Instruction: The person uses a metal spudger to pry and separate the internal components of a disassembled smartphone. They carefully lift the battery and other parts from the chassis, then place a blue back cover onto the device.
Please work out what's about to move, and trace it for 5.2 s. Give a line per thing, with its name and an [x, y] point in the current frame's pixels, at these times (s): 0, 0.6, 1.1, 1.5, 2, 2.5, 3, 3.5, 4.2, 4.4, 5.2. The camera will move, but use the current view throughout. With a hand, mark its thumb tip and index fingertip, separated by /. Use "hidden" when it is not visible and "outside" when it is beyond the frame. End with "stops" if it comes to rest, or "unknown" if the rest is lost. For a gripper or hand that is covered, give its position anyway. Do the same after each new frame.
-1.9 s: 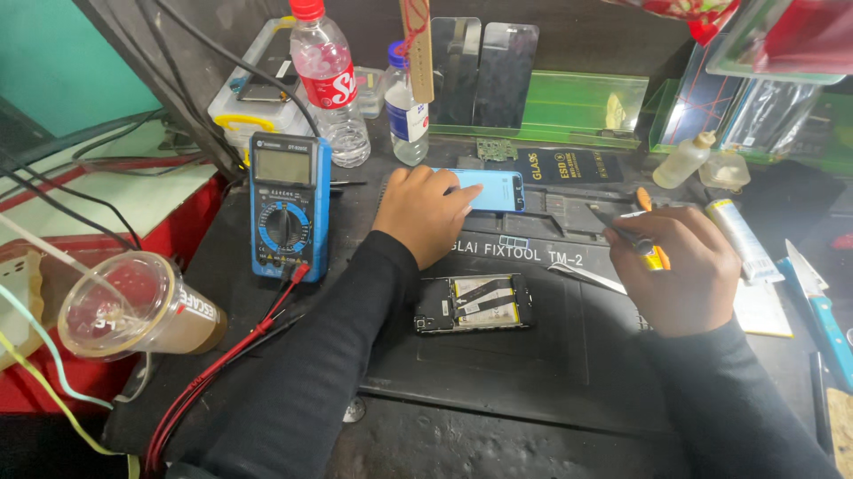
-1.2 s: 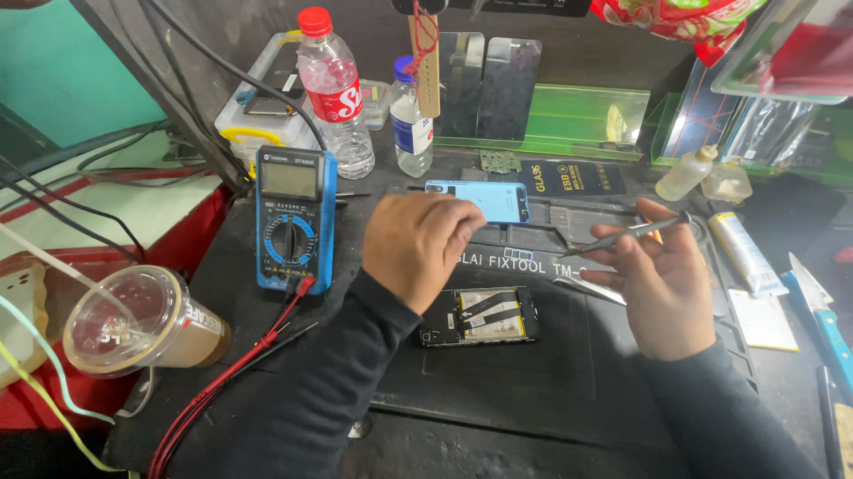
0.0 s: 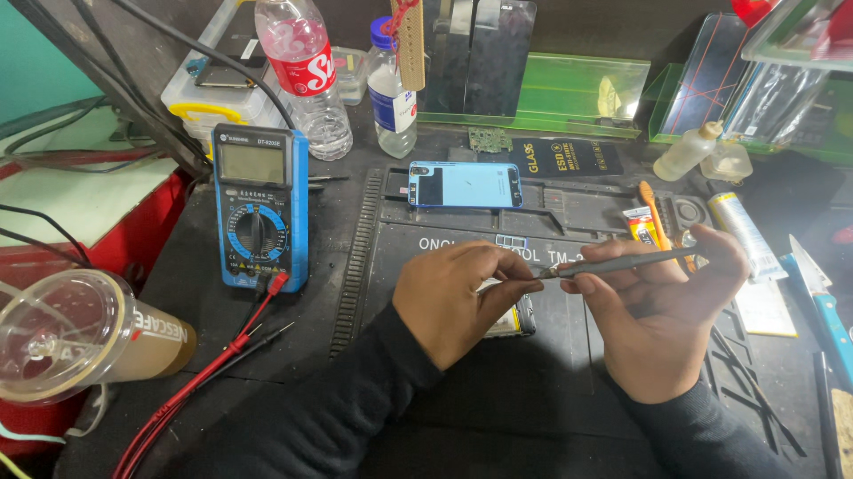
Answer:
gray metal precision screwdriver: [624, 262] [627, 270] [625, 266] [627, 263] [652, 247] [665, 244] [643, 275] [612, 282] [609, 282] [598, 280] [582, 283]
opened smartphone chassis with battery: [507, 321] [507, 321] [507, 321] [507, 321] [485, 309] [473, 292] [549, 324] [548, 332] [539, 337] [519, 340] [508, 337]
left hand: [538, 285]/[520, 281] [538, 279]/[529, 279] [538, 282]/[532, 274] [550, 301]/[532, 240] [504, 349]/[481, 282] [483, 270]/[468, 257] [549, 317]/[522, 239] [550, 323]/[534, 257] [546, 321]/[528, 253] [528, 315]/[521, 252] [506, 315]/[512, 280]
right hand: [580, 278]/[681, 238] [581, 274]/[681, 250] [583, 272]/[689, 241] [588, 272]/[691, 236] [614, 250]/[725, 216] [628, 246]/[741, 217] [605, 281]/[724, 248] [577, 296]/[681, 260] [579, 296]/[675, 263] [601, 280]/[599, 272] [600, 299]/[608, 271]

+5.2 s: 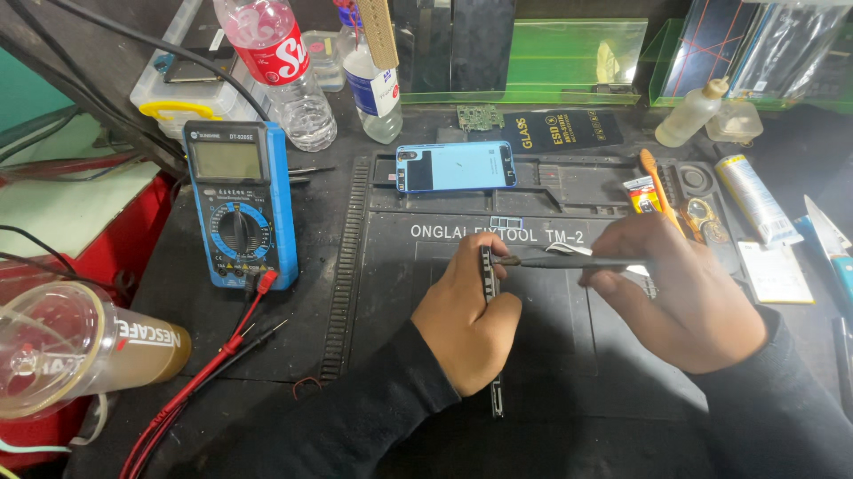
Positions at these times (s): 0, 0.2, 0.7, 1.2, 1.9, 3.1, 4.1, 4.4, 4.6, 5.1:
right hand: [601, 278]/[609, 248] [591, 270]/[598, 261] [585, 273]/[603, 264] [592, 268]/[597, 261] [609, 264]/[586, 291] [588, 279]/[594, 253] [583, 273]/[591, 249] [587, 272]/[588, 250] [589, 259]/[590, 296] [593, 258]/[594, 287]

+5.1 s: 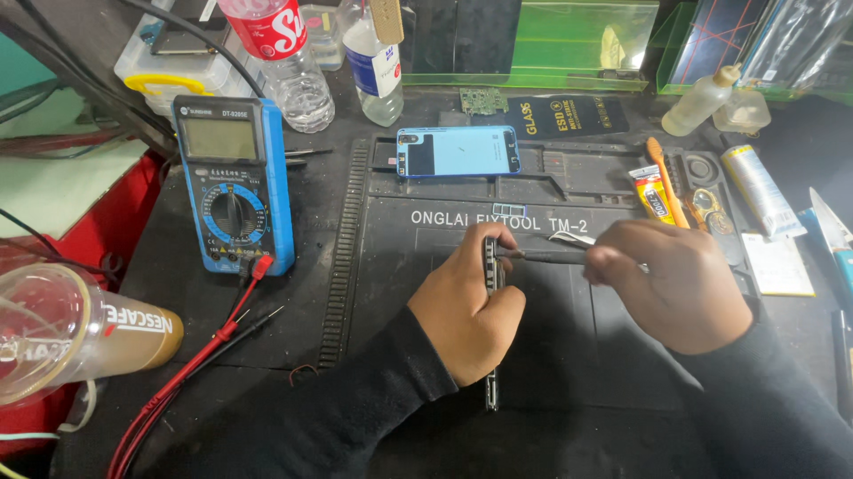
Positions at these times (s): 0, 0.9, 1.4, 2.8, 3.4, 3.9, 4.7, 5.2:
gray metal precision screwdriver: [584, 258] [579, 257] [581, 255] [585, 264] [583, 260] [582, 262] [604, 214] [627, 197]
opened smartphone chassis with battery: [492, 323] [491, 322] [492, 320] [493, 322] [492, 322] [491, 323] [471, 304] [464, 305]
left hand: [498, 298]/[511, 258] [501, 295]/[513, 262] [502, 296]/[515, 259] [506, 296]/[516, 261] [506, 295]/[516, 258] [505, 293]/[515, 257] [488, 216]/[520, 231] [501, 244]/[487, 220]
right hand: [599, 248]/[599, 278] [580, 260]/[589, 250] [582, 263]/[595, 246] [582, 266]/[591, 269] [572, 265]/[584, 255] [569, 265]/[583, 264] [610, 222]/[616, 208] [641, 189]/[617, 191]

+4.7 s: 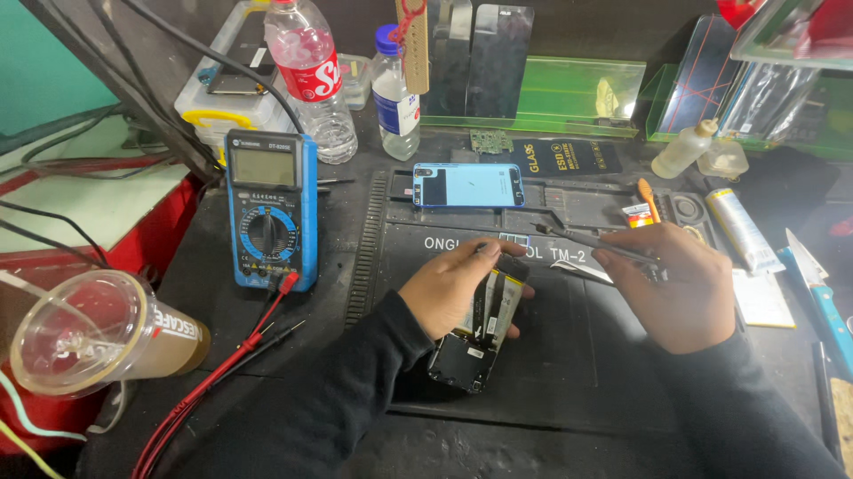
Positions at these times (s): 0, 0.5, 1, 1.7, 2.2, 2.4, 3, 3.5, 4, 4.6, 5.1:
gray metal precision screwdriver: [600, 245] [619, 229] [501, 179] [505, 180] [543, 147] [515, 152] [513, 148] [581, 225] [575, 232] [578, 231] [589, 237]
opened smartphone chassis with battery: [480, 322] [473, 324] [469, 329] [469, 328] [469, 331] [471, 329] [472, 332] [487, 315] [501, 317] stops
left hand: [496, 243]/[525, 257] [508, 268]/[495, 247] [501, 281]/[488, 257] [500, 280]/[489, 258] [487, 289]/[491, 263] [488, 286]/[494, 261] [491, 278]/[490, 251] [508, 262]/[514, 238] [515, 262]/[516, 253] [520, 267]/[514, 261] [515, 267]/[512, 265]
right hand: [605, 252]/[610, 240] [630, 223]/[610, 224] [497, 182]/[489, 176] [510, 189]/[495, 177] [517, 157]/[543, 114] [499, 167]/[545, 97] [494, 165]/[536, 89] [581, 232]/[621, 188] [574, 238]/[618, 196] [569, 243]/[616, 198] [568, 255]/[644, 200]

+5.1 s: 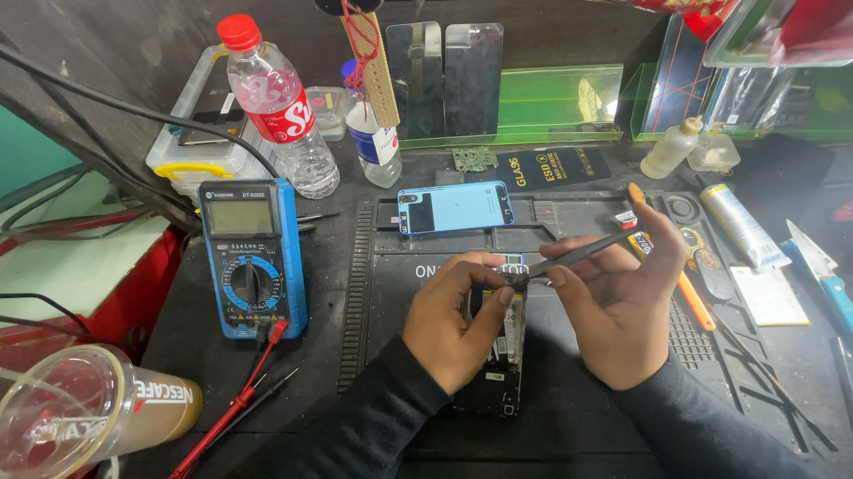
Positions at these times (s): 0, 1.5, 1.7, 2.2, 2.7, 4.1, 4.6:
gray metal precision screwdriver: [577, 254] [607, 249] [602, 254] [583, 279] [581, 280] [564, 285] [553, 291]
opened smartphone chassis with battery: [496, 347] [495, 331] [502, 345] [509, 353] [510, 355] [456, 348] [453, 348]
left hand: [504, 292]/[501, 289] [513, 323]/[501, 251] [517, 329]/[495, 264] [532, 334]/[517, 283] [535, 334]/[516, 279] [489, 326]/[499, 283] [476, 322]/[492, 289]
right hand: [557, 275]/[629, 212] [597, 259]/[687, 217] [592, 262]/[678, 226] [563, 294]/[650, 256] [559, 295]/[647, 257] [571, 298]/[563, 274] [571, 288]/[588, 304]

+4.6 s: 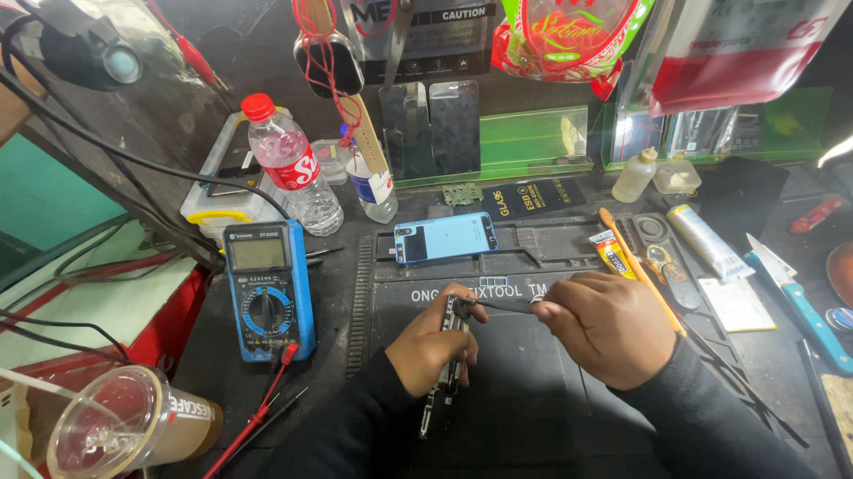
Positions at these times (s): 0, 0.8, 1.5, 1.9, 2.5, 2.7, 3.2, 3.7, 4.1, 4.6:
gray metal precision screwdriver: [528, 309] [533, 304] [534, 306] [530, 310] [524, 316] [530, 316] [549, 281] [541, 253] [470, 206] [492, 206]
opened smartphone chassis with battery: [445, 365] [449, 368] [450, 368] [449, 368] [450, 366] [448, 367] [451, 346] [463, 346] [460, 350] [451, 353]
left hand: [464, 340]/[478, 310] [471, 346]/[480, 314] [470, 348]/[482, 320] [474, 352]/[482, 323] [470, 350]/[480, 326] [470, 351]/[481, 324] [460, 327]/[472, 282] [434, 280]/[454, 279] [442, 283]/[459, 281] [434, 276]/[451, 287]
right hand: [541, 304]/[560, 319] [526, 328]/[540, 286] [531, 315]/[535, 303] [521, 333]/[528, 299] [510, 329]/[524, 307] [511, 327]/[524, 307] [554, 281]/[555, 272] [543, 264]/[545, 245] [474, 201]/[488, 161] [499, 199]/[513, 163]

